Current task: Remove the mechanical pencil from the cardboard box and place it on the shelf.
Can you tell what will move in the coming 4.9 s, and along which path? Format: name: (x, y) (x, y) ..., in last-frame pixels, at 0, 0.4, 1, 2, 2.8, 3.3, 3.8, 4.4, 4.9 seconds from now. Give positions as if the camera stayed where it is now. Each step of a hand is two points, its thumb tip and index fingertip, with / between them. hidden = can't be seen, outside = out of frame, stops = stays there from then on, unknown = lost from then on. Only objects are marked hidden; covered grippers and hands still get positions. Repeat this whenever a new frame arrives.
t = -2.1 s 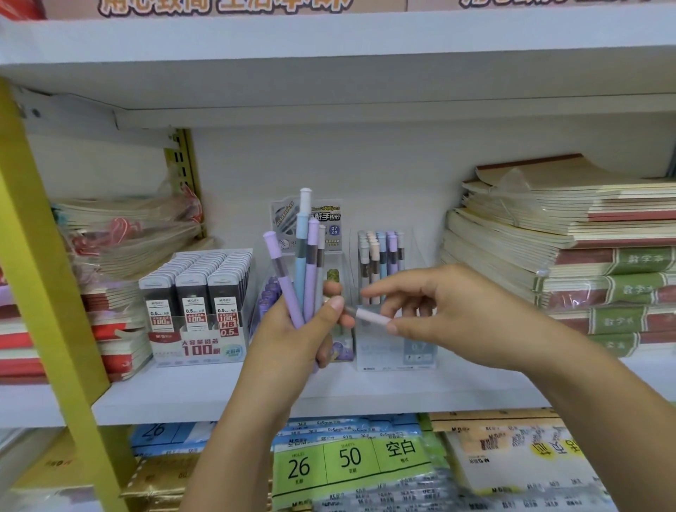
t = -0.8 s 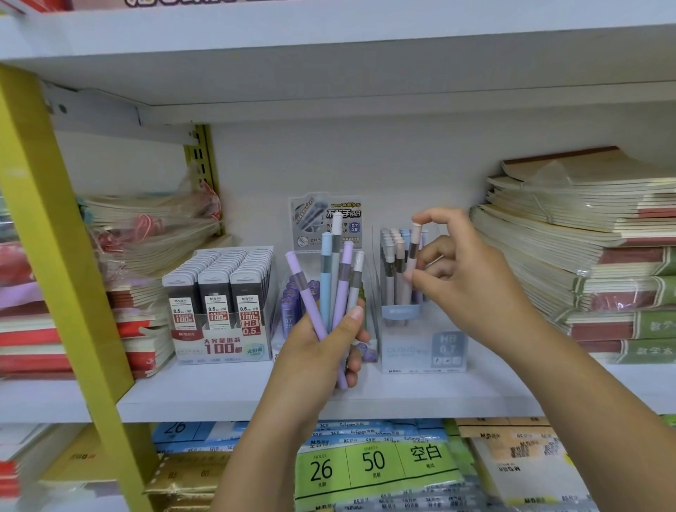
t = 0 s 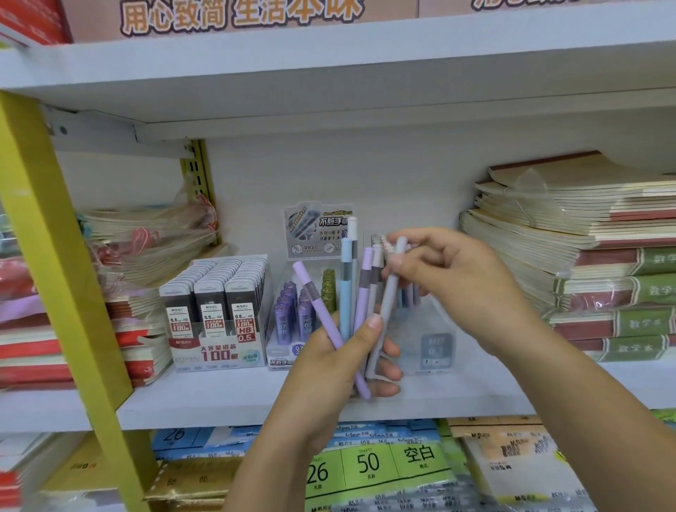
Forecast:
gray mechanical pencil: (387, 306) (431, 250) (428, 272) (419, 275) hidden hidden hidden hidden hidden
gray mechanical pencil: (373, 290) (352, 293) (354, 294) (359, 294) (429, 245) (429, 270) (429, 274) hidden hidden
purple mechanical pencil: (361, 303) (343, 303) (344, 306) (349, 304) (331, 297) (343, 303) (343, 303) (357, 298) (428, 241)
gray mechanical pencil: (352, 274) (332, 264) (334, 266) (338, 264) (319, 261) (334, 274) (336, 274) (349, 276) (351, 276)
light blue mechanical pencil: (345, 299) (331, 298) (333, 300) (336, 299) (318, 293) (331, 292) (330, 291) (337, 285) (337, 288)
purple mechanical pencil: (330, 327) (313, 322) (315, 323) (315, 321) (299, 310) (323, 311) (321, 310) (330, 306) (326, 305)
left hand: (381, 322)/(395, 330) (356, 312)/(372, 314) (359, 315)/(369, 332) (362, 315)/(376, 325) (339, 309)/(357, 306) (350, 311)/(361, 311) (349, 315)/(361, 309) (357, 310)/(376, 307) (351, 306)/(372, 315)
right hand: (389, 255)/(386, 237) (441, 221)/(436, 200) (424, 251)/(420, 231) (427, 252)/(420, 225) (446, 211)/(449, 183) (426, 252)/(417, 233) (421, 253)/(428, 235) (405, 247)/(394, 234) (446, 215)/(459, 178)

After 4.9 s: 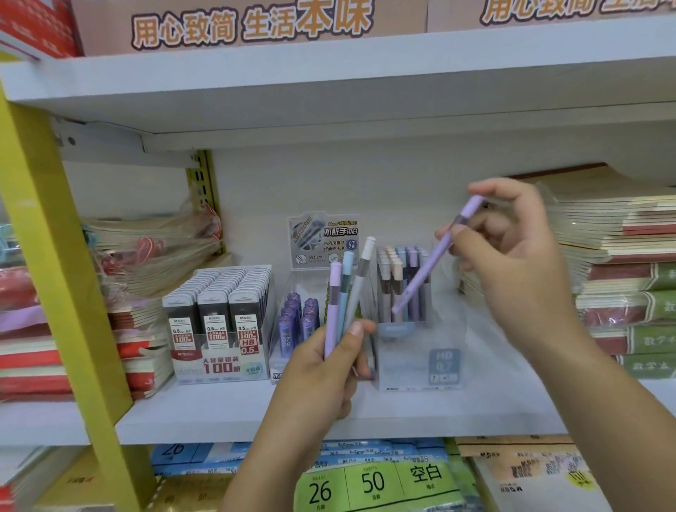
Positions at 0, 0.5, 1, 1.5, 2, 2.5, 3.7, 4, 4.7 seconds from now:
purple mechanical pencil: (436, 254) (426, 286) (420, 289) (419, 291) (418, 292) (418, 292) hidden hidden hidden
gray mechanical pencil: (357, 289) (360, 294) (362, 293) (387, 294) (451, 277) (443, 289) hidden hidden hidden
light blue mechanical pencil: (343, 301) (343, 302) (344, 302) (363, 304) (350, 308) (356, 309) (445, 258) (421, 283) (409, 293)
purple mechanical pencil: (332, 319) (332, 323) (332, 322) (350, 325) (334, 325) (340, 327) (338, 320) (336, 323) (341, 325)
left hand: (357, 320)/(378, 329) (351, 322)/(371, 325) (353, 321)/(376, 325) (376, 330)/(400, 328) (350, 322)/(374, 323) (354, 325)/(378, 326) (350, 317)/(371, 326) (348, 324)/(368, 332) (352, 325)/(374, 329)
right hand: (454, 228)/(469, 191) (428, 271)/(422, 249) (423, 273)/(416, 245) (391, 265)/(388, 239) (451, 250)/(447, 227) (431, 268)/(443, 249) (458, 229)/(468, 210) (424, 262)/(432, 246) (413, 269)/(405, 249)

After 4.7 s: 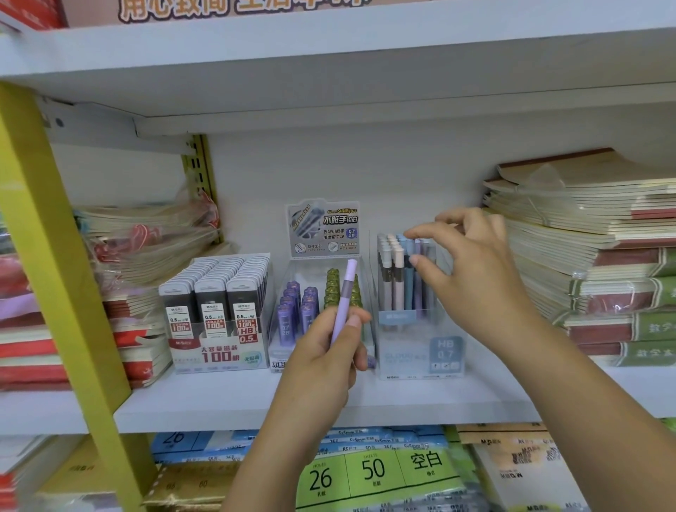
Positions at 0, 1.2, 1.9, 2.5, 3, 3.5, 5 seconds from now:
purple mechanical pencil: (341, 312) (433, 278) (430, 282) (423, 286) hidden hidden hidden
left hand: (352, 313)/(375, 317) (396, 343)/(386, 291) (393, 343)/(386, 291) (375, 356)/(367, 315) outside outside outside
right hand: (415, 256)/(406, 236) (429, 257)/(435, 237) (425, 253)/(428, 236) (460, 251)/(449, 212) outside outside outside

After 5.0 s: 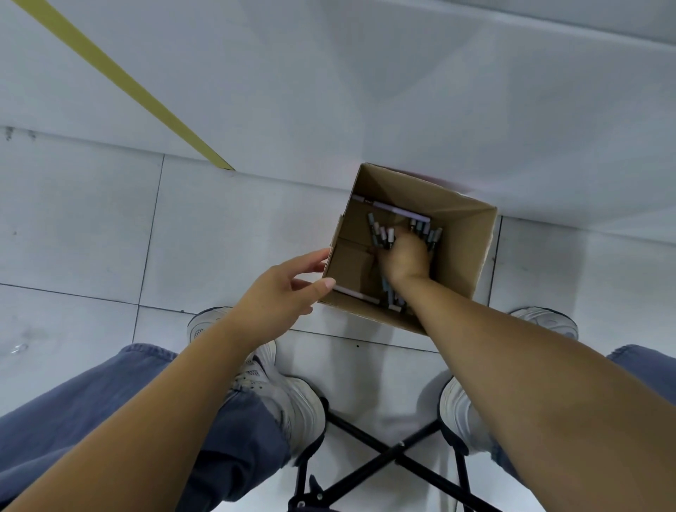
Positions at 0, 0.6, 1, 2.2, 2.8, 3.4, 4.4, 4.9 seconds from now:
right hand: (377, 243)/(387, 235) (359, 280)/(358, 259) (368, 300)/(357, 282) unknown

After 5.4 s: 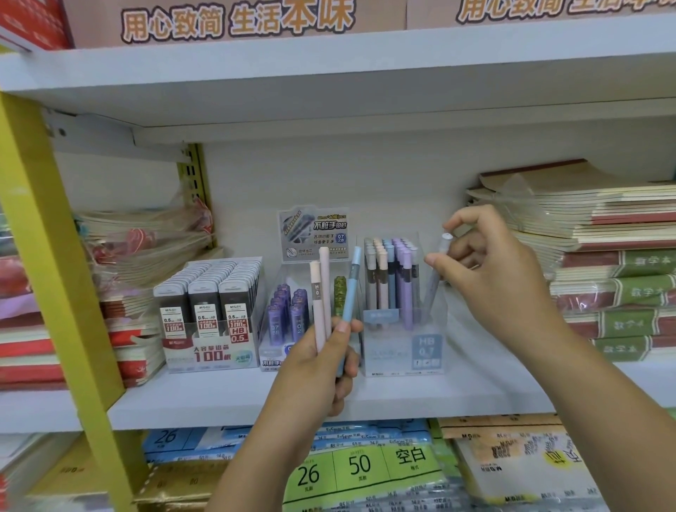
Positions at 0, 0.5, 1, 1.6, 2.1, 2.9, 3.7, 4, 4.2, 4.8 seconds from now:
light blue mechanical pencil: (349, 305) (351, 304) (375, 296) (400, 278) (392, 281) hidden hidden (391, 286) (391, 286) hidden
pale pink mechanical pencil: (326, 301) (328, 300) (346, 297) (338, 303) (340, 301) (377, 286) (349, 310) (418, 236) (414, 242) (401, 269)
pale pink mechanical pencil: (319, 316) (320, 316) (334, 314) (319, 315) (313, 316) (324, 316) (293, 300) (304, 303) (304, 306) (305, 309)
left hand: (342, 317)/(364, 326) (344, 317)/(366, 326) (363, 323)/(388, 324) (341, 321)/(360, 323) (339, 319)/(361, 317) (352, 325)/(375, 323) (326, 313)/(335, 310) (316, 310)/(342, 319) (318, 312)/(343, 323) (318, 313)/(343, 326)
right hand: (424, 255)/(446, 229) (414, 263)/(422, 243) (378, 256)/(375, 230) (398, 255)/(404, 241) (398, 268)/(395, 239) (397, 247)/(387, 235) (369, 323)/(347, 301) (414, 235)/(429, 154) (412, 236)/(426, 160) (396, 262)/(404, 204)

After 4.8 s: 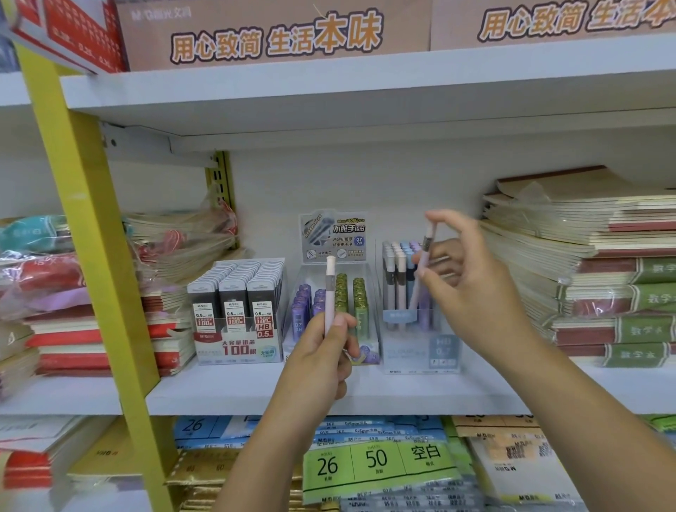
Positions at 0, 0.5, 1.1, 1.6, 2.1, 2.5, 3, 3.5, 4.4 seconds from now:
pale pink mechanical pencil: (420, 271) (412, 284) hidden hidden hidden hidden hidden hidden hidden
pale pink mechanical pencil: (330, 307) (334, 309) (356, 305) (445, 247) (418, 288) (412, 293) (406, 291) hidden hidden
left hand: (340, 312)/(365, 324) (342, 316)/(368, 327) (364, 319)/(388, 326) (389, 332)/(378, 285) (405, 349)/(397, 292) (404, 349)/(396, 294) (385, 425)/(394, 394) outside outside
right hand: (415, 265)/(424, 211) (408, 282)/(406, 237) (401, 263)/(391, 247) (460, 220)/(477, 190) (416, 269)/(414, 244) (407, 278)/(409, 253) (448, 338)/(436, 315) outside outside

